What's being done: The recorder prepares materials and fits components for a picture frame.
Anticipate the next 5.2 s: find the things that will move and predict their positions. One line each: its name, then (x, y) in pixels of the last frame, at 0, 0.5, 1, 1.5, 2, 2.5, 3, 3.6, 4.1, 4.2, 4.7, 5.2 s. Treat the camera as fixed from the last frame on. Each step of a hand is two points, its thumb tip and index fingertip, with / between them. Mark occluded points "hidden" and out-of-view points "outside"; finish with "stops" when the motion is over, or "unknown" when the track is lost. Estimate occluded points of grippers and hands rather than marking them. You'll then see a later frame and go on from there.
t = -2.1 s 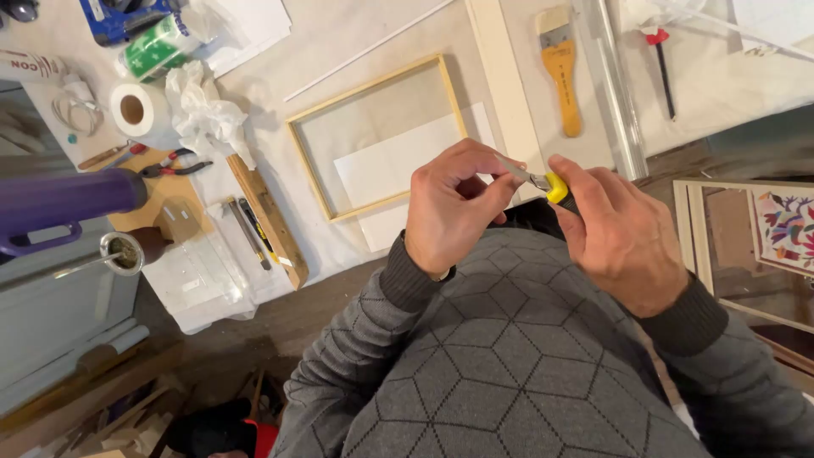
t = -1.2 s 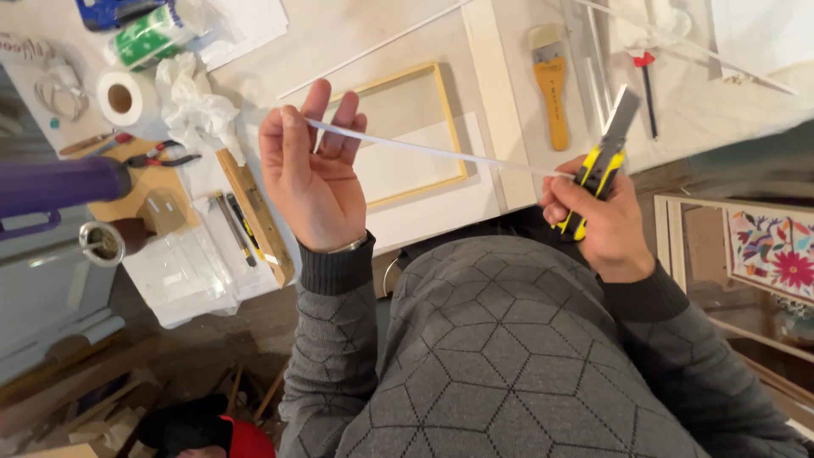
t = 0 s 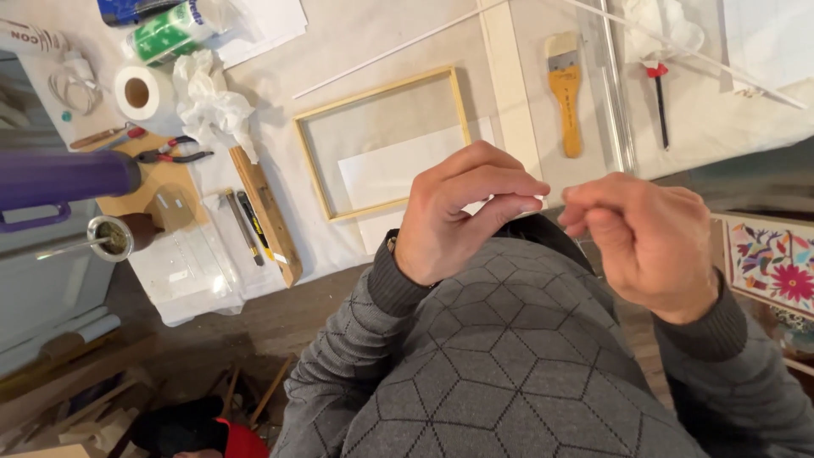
yellow and black utility knife: (574, 195) (570, 226) (566, 229) (565, 229) (567, 229) (564, 227) (564, 228) (567, 243) (582, 192) (581, 192) (580, 196) (576, 201)
thin white spacer strip: (541, 198) (466, 150) (468, 157) (467, 159) (468, 161) (464, 156) (467, 155) (529, 159) (528, 158) (527, 159) (524, 167) (524, 171)
left hand: (533, 206)/(539, 187) (559, 219)/(568, 204) (554, 222)/(567, 209) (555, 225)/(570, 213) (556, 227)/(570, 216) (549, 221)/(567, 214) (557, 224)/(572, 209) (526, 168)/(524, 164) (523, 159)/(527, 163) (522, 159)/(525, 164) (522, 167)/(526, 171) (521, 171)/(526, 175)
right hand: (583, 203)/(580, 195) (592, 212)/(594, 213) (595, 221)/(596, 217) (598, 225)/(599, 217) (594, 227)/(596, 220) (596, 226)/(600, 222) (583, 224)/(600, 223) (573, 244)/(552, 231) (595, 201)/(606, 152) (595, 202)/(604, 152) (598, 210)/(597, 163) (593, 214)/(593, 172)

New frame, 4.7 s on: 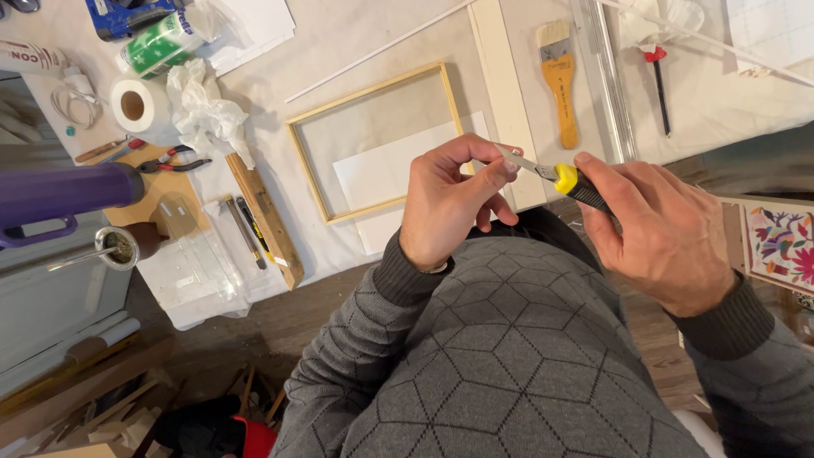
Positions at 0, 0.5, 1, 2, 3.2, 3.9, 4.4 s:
yellow and black utility knife: (579, 187) (575, 192) (576, 196) (552, 150) (585, 159) stops
thin white spacer strip: (509, 163) (509, 167) (513, 174) (440, 143) (390, 136) (371, 112) (364, 103)
left hand: (507, 163)/(511, 166) (506, 167)/(511, 171) (510, 176)/(516, 175) (363, 106)/(366, 98) (282, 204)/(278, 199) (299, 140)/(284, 114) (300, 126)/(293, 119)
right hand: (588, 204)/(584, 156) (582, 208)/(579, 165) (582, 213)/(582, 166) (563, 165)/(566, 137) (464, 137)/(468, 130) (435, 108)/(436, 104) (433, 95)/(430, 92)

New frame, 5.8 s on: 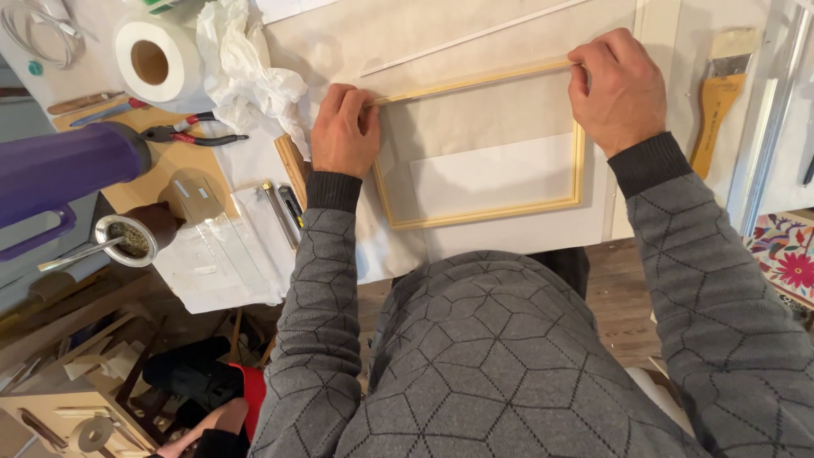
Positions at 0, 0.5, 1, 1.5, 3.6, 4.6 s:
left hand: (372, 109)/(369, 101) (371, 102)/(368, 95) (442, 85)/(441, 79) (395, 89)/(395, 80) (372, 262)/(357, 250) (386, 241)/(377, 227)
right hand: (585, 70)/(579, 69) (581, 64)/(576, 61) (536, 70)/(533, 70) (574, 18)/(575, 18) unknown

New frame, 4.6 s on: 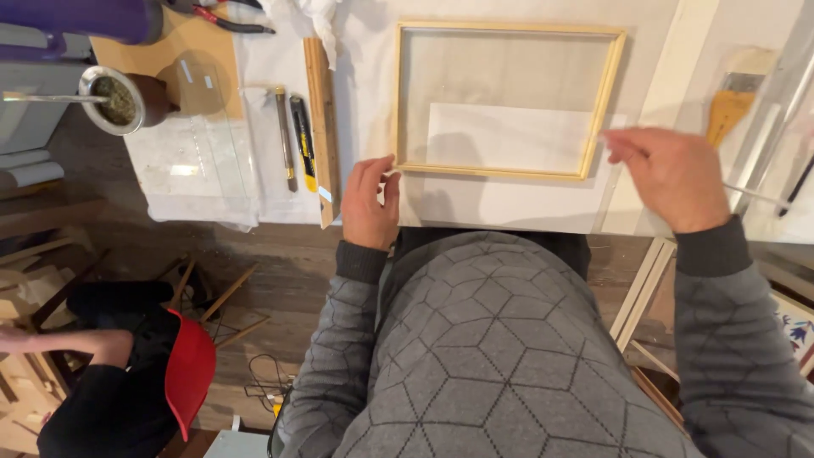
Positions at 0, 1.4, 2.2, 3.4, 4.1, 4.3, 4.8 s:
yellow and black utility knife: (689, 196) (689, 196) (689, 196) (629, 283) (678, 272) (646, 252) (604, 234)
left hand: (395, 175)/(391, 156) (401, 171)/(401, 165) (559, 188)/(572, 171) (572, 183)/(580, 173) stops
right hand: (618, 140)/(609, 133) (590, 177)/(599, 169) (597, 181)/(598, 178) (623, 296)/(644, 282) (652, 262)/(675, 256) (622, 250)/(649, 232) (584, 235)/(610, 205)

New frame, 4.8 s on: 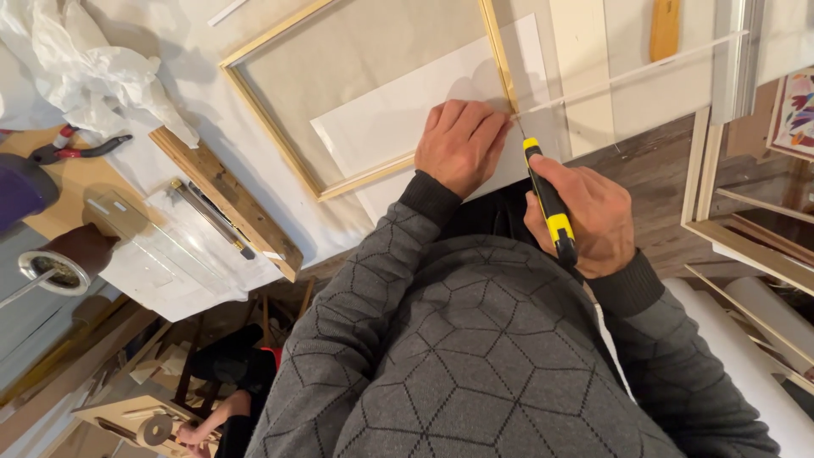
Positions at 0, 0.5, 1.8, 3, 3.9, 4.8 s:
yellow and black utility knife: (547, 193) (548, 195) (570, 208) (656, 42) (698, 36) (735, 72)
long thin white spacer strip: (524, 112) (526, 112) (403, 163) (412, 180) (408, 163) (414, 163)
short white strip offcut: hidden hidden (631, 81) outside outside outside
left hand: (507, 126)/(503, 117) (508, 125)/(505, 114) (506, 124)/(504, 115) (497, 148)/(502, 133) (504, 129)/(510, 115) (511, 136)/(516, 125)
right hand: (531, 196)/(541, 156) (533, 197)/(542, 159) (549, 198)/(564, 169) (640, 86)/(623, 55) (624, 85)/(650, 52) (634, 178)/(673, 66)

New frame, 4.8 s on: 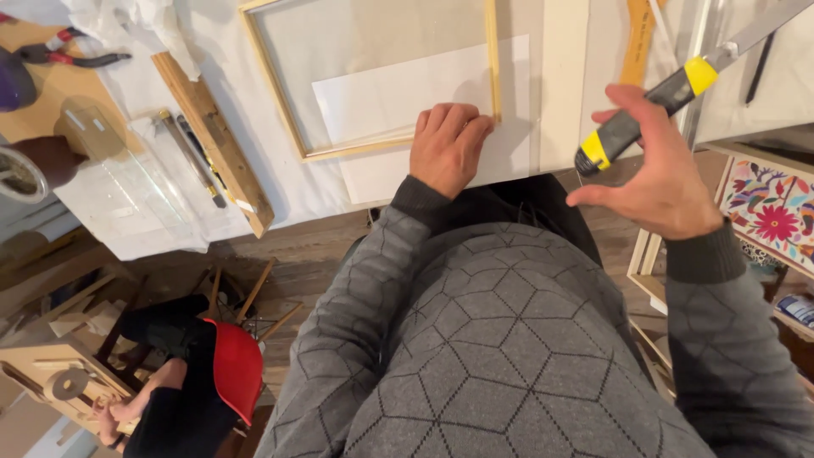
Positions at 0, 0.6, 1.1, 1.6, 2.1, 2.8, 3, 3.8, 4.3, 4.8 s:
yellow and black utility knife: (664, 99) (617, 126) (585, 214) (598, 213) (563, 206) (551, 196) (550, 195) (549, 197) (605, 230) (606, 232)
long thin white spacer strip: (394, 137) (391, 228) (403, 246) (435, 230) hidden hidden hidden hidden (549, 157) (553, 198)
left hand: (486, 132)/(491, 122) (481, 170)/(483, 160) (474, 182)/(475, 174) (525, 171)/(542, 157) (520, 170)/(539, 148) (522, 171)/(545, 153) (522, 171)/(545, 151) (523, 170)/(544, 148) (537, 166)/(553, 143) (577, 214)/(578, 202)
right hand: (579, 183)/(622, 90) (600, 141)/(574, 141) (577, 227)/(559, 221) (586, 226)/(598, 216) (556, 220)/(573, 198) (544, 213)/(561, 188) (543, 213)/(560, 188) (542, 216)/(557, 199) (591, 230)/(587, 228) (587, 243)/(596, 217)

